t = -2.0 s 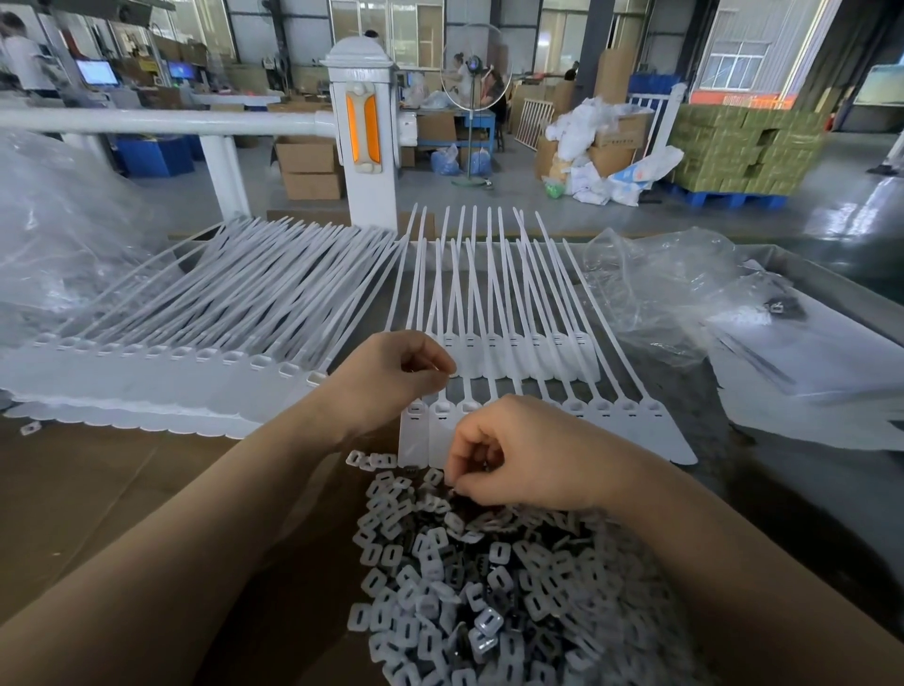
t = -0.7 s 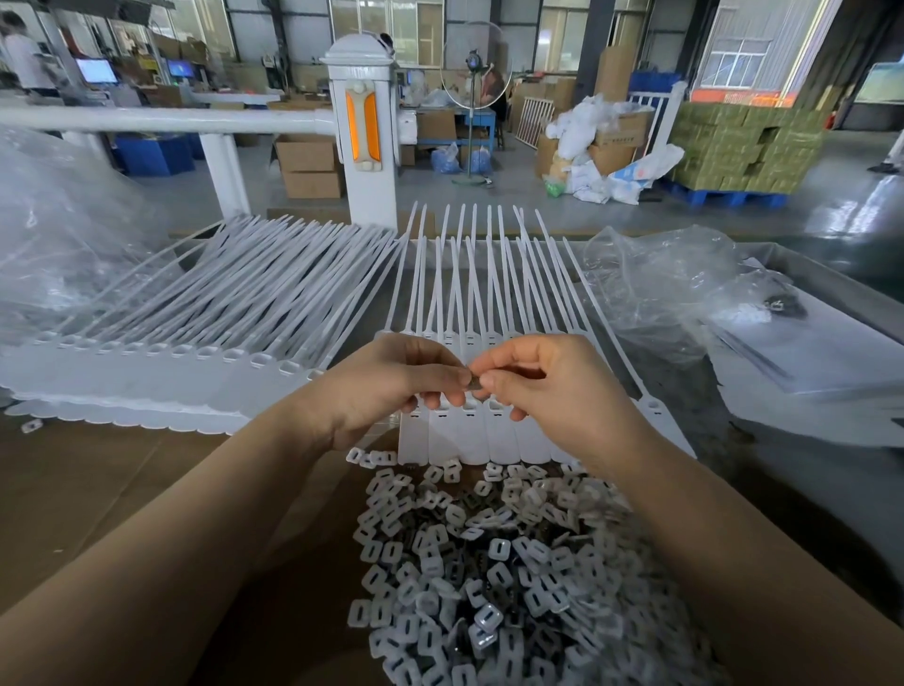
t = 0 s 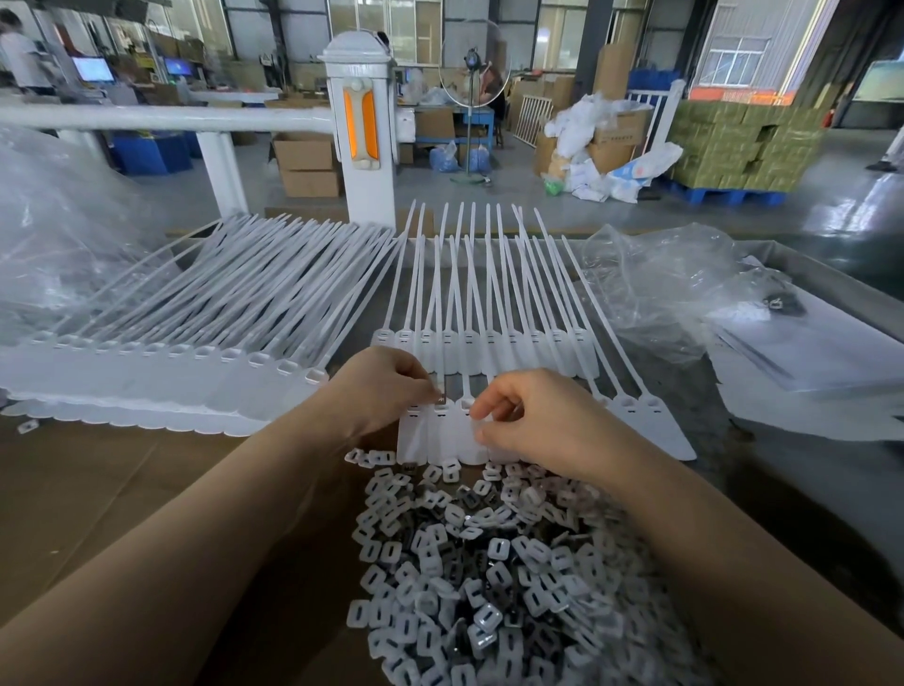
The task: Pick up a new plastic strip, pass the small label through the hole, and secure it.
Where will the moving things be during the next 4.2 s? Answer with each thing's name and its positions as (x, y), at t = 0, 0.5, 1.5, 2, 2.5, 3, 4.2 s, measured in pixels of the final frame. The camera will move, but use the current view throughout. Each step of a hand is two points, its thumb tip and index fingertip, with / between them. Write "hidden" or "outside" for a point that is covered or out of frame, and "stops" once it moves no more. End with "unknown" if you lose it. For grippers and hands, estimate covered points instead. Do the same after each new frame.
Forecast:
small white plastic cap: hidden hidden (449, 463) (466, 399) (462, 383) (446, 399) hidden
left hand: (443, 390)/(434, 397) (446, 397)/(433, 401) (448, 397)/(433, 398) (464, 377)/(456, 401) (456, 378)/(451, 388) (446, 387)/(444, 394) (446, 402)/(434, 402)
right hand: (469, 429)/(465, 415) (466, 429)/(466, 415) (445, 466)/(433, 455) (469, 399)/(472, 399) (476, 413)/(474, 403) (482, 431)/(461, 406) (475, 436)/(459, 406)

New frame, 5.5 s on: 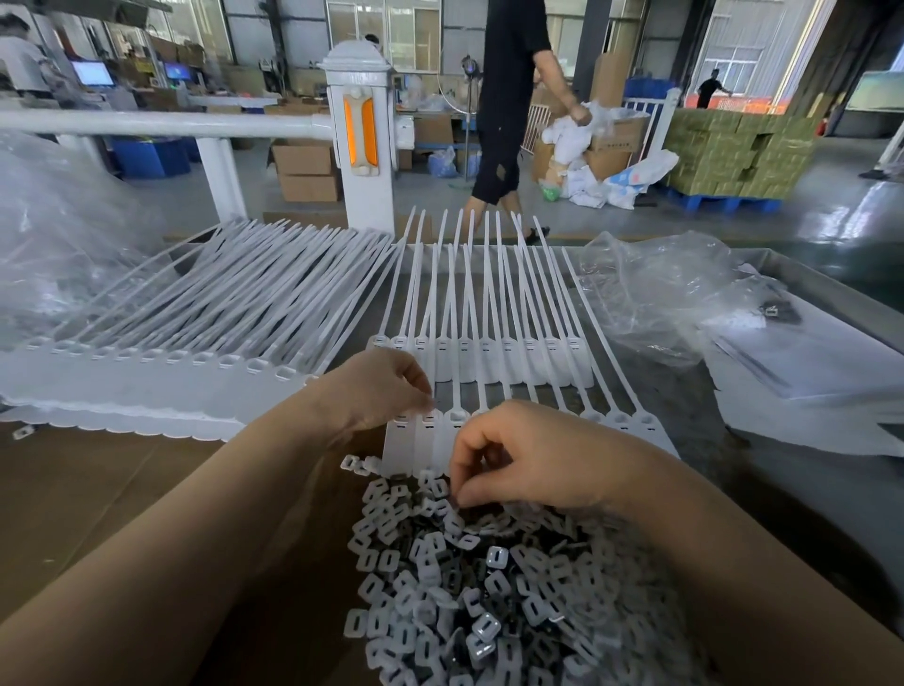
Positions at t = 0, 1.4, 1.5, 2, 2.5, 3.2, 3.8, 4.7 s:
small metal insert: (456, 505) (491, 390) (489, 393) (481, 381) (481, 387) (463, 415) stops
left hand: (436, 401)/(432, 398) (475, 415)/(477, 398) (480, 417)/(480, 395) (475, 385)/(475, 393) (475, 383)/(475, 398) (462, 406)/(449, 413) (462, 403)/(449, 412) (469, 379)/(469, 389)
right hand: (451, 500)/(449, 494) (496, 375)/(490, 381) (494, 379)/(494, 378) (489, 373)/(480, 375) (488, 381)/(479, 394) (477, 404)/(484, 412) (479, 414)/(479, 417) (470, 408)/(464, 406)

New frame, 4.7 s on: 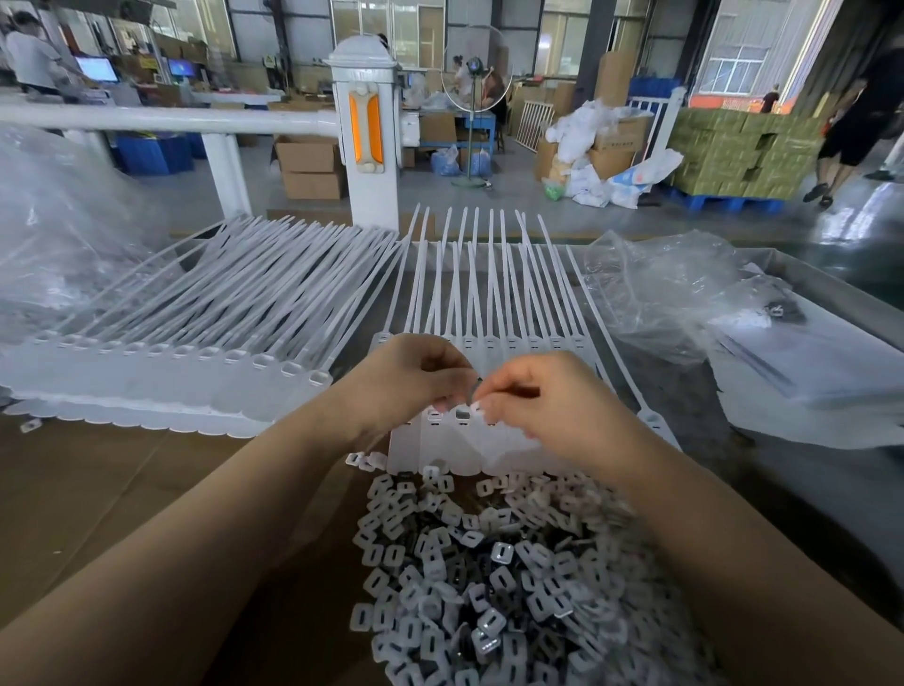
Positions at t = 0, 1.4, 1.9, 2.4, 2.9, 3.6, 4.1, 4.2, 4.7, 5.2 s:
small metal insert: hidden hidden hidden hidden hidden hidden hidden (489, 406) (484, 410) (480, 389)
left hand: (473, 376)/(472, 385) (464, 399)/(455, 405) (473, 409)/(454, 411) (466, 410)/(460, 401) (460, 411)/(452, 405) (457, 412)/(451, 405) (473, 407)/(478, 401) (478, 410)/(483, 408) (481, 407)/(475, 415) (472, 397)/(469, 407)
right hand: (474, 404)/(467, 402) (484, 401)/(489, 405) (481, 402)/(487, 404) (464, 482)/(460, 474) (446, 541)/(437, 526) (449, 548)/(440, 535) (493, 414)/(488, 412) (498, 415)/(490, 410) (494, 415)/(488, 413) (477, 410)/(485, 388)

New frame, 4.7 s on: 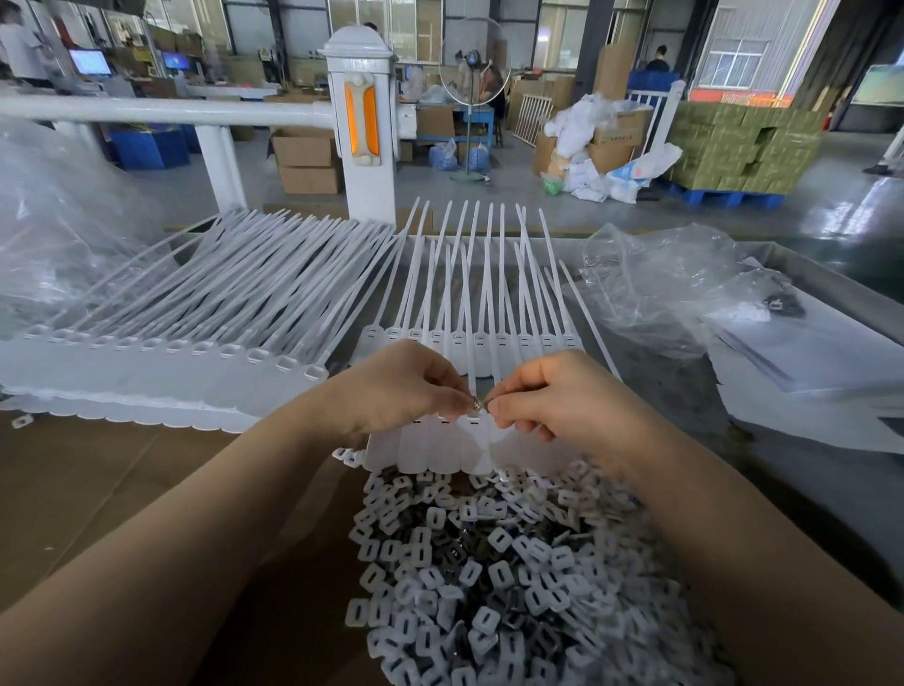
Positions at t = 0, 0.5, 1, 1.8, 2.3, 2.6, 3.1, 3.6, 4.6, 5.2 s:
small metal insert: (480, 405) (476, 383) (476, 383) (474, 411) (473, 413) (473, 414) (472, 417) hidden hidden hidden
small white plastic cap: hidden hidden hidden hidden hidden hidden hidden hidden (489, 454) (493, 387)
left hand: (477, 402)/(471, 410) (468, 392)/(465, 402) (475, 381)/(468, 399) (478, 395)/(467, 405) (478, 402)/(463, 409) (475, 407)/(462, 410) (470, 401)/(462, 410) (475, 406)/(464, 407) (484, 399)/(482, 401) (491, 376)/(487, 398)
right hand: (491, 410)/(485, 408) (473, 404)/(481, 382) (480, 374)/(473, 384) (494, 390)/(490, 406) (492, 392)/(490, 401) (491, 390)/(491, 397) (490, 391)/(492, 399) (493, 472)/(489, 458) (487, 450)/(488, 451) (500, 388)/(497, 388)

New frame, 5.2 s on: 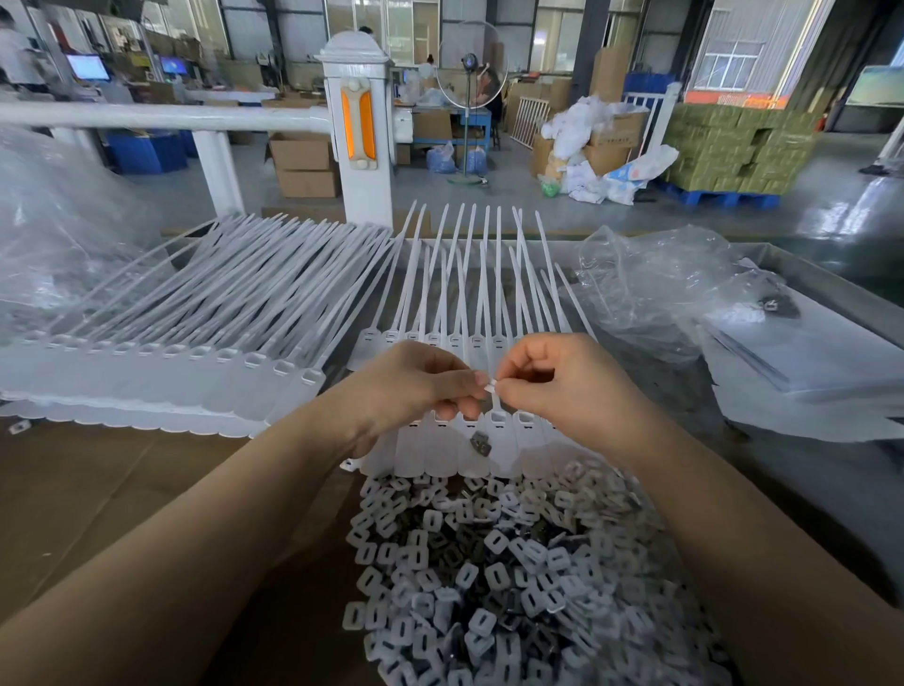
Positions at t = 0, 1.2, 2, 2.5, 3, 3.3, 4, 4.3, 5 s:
small white plastic cap: (490, 386) (474, 414) hidden hidden hidden hidden hidden hidden hidden
small metal insert: (479, 440) (479, 440) (479, 440) (471, 447) (485, 407) (493, 384) (490, 384) (490, 415) hidden
left hand: (489, 375)/(484, 398) (475, 398)/(464, 409) (471, 417)/(461, 408) (467, 413)/(457, 406) (475, 392)/(468, 393) (491, 392)/(493, 397) (488, 385)/(486, 395) (479, 415)/(481, 409) (479, 418)/(490, 406)
right hand: (497, 388)/(494, 387) (501, 421)/(493, 418) (486, 433)/(484, 430) (467, 464)/(467, 446) (476, 415)/(482, 411) (496, 382)/(493, 382) (495, 375)/(488, 384) (499, 394)/(501, 405) (493, 404)/(496, 412)

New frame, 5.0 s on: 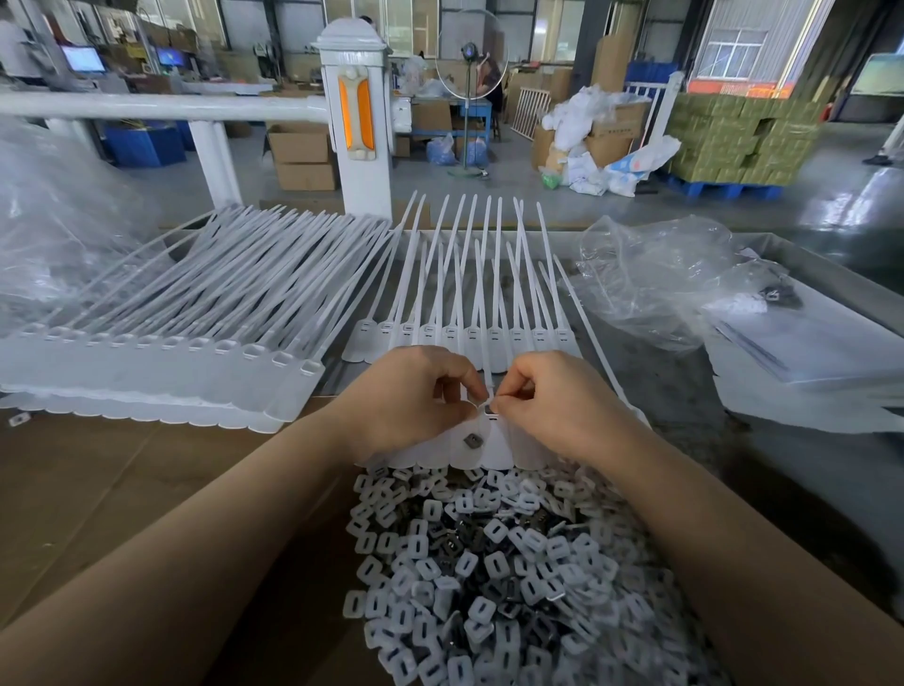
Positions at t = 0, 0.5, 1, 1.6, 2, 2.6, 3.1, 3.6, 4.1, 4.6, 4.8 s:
small white plastic cap: hidden hidden (485, 484) (492, 383) (493, 376) (490, 381) (489, 408) hidden hidden hidden hidden
left hand: (478, 409)/(489, 398) (476, 407)/(494, 405) (474, 410)/(490, 405) (490, 406)/(486, 392) (492, 386)/(491, 373) (484, 375)/(488, 381) (476, 401)/(486, 399) (477, 402)/(490, 396) (478, 405)/(502, 401) (484, 408)/(500, 411) (475, 409)/(495, 411)
right hand: (492, 396)/(495, 404) (481, 409)/(482, 411) (483, 482)/(471, 480) (488, 375)/(487, 371) (493, 369)/(487, 365) (489, 376)/(491, 383) (483, 393)/(494, 404) (492, 399)/(492, 402) (518, 379)/(497, 382) stops

